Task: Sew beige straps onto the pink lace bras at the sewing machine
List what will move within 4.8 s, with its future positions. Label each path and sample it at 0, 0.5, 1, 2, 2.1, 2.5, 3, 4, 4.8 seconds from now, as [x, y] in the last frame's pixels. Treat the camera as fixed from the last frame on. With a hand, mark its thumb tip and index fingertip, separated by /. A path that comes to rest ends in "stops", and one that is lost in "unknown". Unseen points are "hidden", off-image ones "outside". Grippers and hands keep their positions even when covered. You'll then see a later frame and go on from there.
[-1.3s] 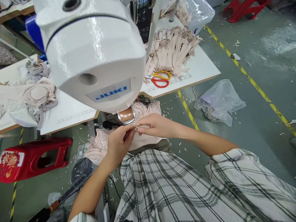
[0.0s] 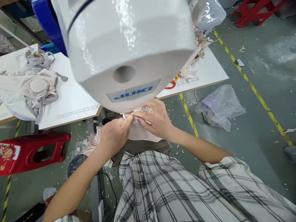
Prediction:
pink lace bra: [142, 131] [148, 129] [154, 121] [151, 121] [150, 123] [153, 126] [128, 150] [146, 146] [153, 140]
left hand: [125, 124]/[131, 116] [129, 125]/[134, 116] [131, 120]/[133, 115] [129, 122]/[130, 114] [127, 122]/[127, 115] [128, 124]/[128, 125] [117, 139]/[117, 144] [132, 127]/[133, 129] [132, 126]/[134, 129]
right hand: [140, 117]/[135, 113] [142, 116]/[135, 108] [139, 107]/[131, 103] [138, 107]/[131, 100] [137, 108]/[130, 101] [144, 116]/[145, 119] [121, 132]/[121, 131] [134, 127]/[130, 123] [168, 85]/[168, 79]

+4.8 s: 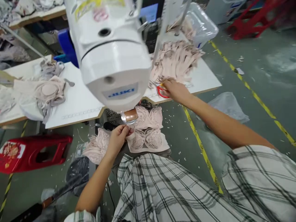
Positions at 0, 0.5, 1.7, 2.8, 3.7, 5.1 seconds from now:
pink lace bra: [147, 140] [138, 142] [132, 143] [137, 139] [145, 148] [146, 121]
red and yellow scissors: [162, 89] [145, 135] [137, 138] [149, 135] [165, 88] [165, 88]
left hand: [129, 126]/[131, 130] [129, 129]/[131, 130] [122, 129]/[124, 134] [120, 127]/[123, 130] [133, 132]/[132, 135] [128, 119]/[128, 116]
right hand: [163, 91]/[163, 86] [148, 142]/[145, 133] [142, 142]/[137, 134] [153, 138]/[149, 132] [141, 144]/[136, 136] [131, 101]/[131, 100]

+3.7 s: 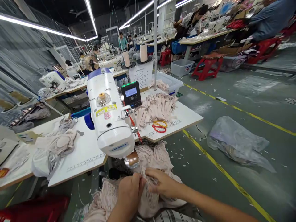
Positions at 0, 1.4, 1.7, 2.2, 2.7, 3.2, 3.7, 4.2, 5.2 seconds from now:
pink lace bra: [155, 197] [149, 162] [149, 162] [148, 162] [146, 162] [142, 165] [142, 166] [148, 183] outside
left hand: [140, 176]/[140, 180] [132, 162]/[133, 158] [132, 161]/[133, 157] [132, 163]/[132, 158] [129, 163]/[129, 160] [123, 163]/[125, 160] [122, 162]/[124, 159] [133, 176]/[131, 169] unknown
right hand: [149, 191]/[143, 181] [133, 144]/[133, 143] [133, 144]/[133, 142] [133, 143]/[131, 141] [131, 144]/[133, 144] [134, 147]/[133, 148] [134, 148]/[133, 147] [145, 168]/[146, 167] [172, 188]/[163, 176]

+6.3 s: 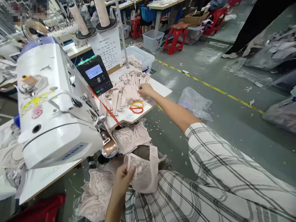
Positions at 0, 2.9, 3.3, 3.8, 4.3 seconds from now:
pink lace bra: [143, 173] [121, 164] [123, 162] [121, 156] [120, 156]
left hand: [134, 164]/[134, 171] [111, 153]/[113, 148] [110, 155]/[112, 149] [106, 158]/[109, 153] [103, 159]/[106, 154]

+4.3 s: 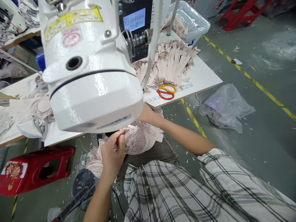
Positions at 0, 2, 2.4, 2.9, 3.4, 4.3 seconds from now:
pink lace bra: [140, 138] [145, 135] [146, 135] [143, 137] [140, 139] [161, 150]
left hand: [121, 136]/[124, 131] [138, 138]/[132, 125] [138, 139]/[133, 126] [127, 135]/[121, 126] [122, 134]/[119, 129] [134, 143]/[135, 142]

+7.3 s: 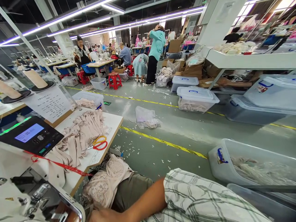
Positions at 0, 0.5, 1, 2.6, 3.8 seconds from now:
pink lace bra: hidden [92, 215] outside outside outside

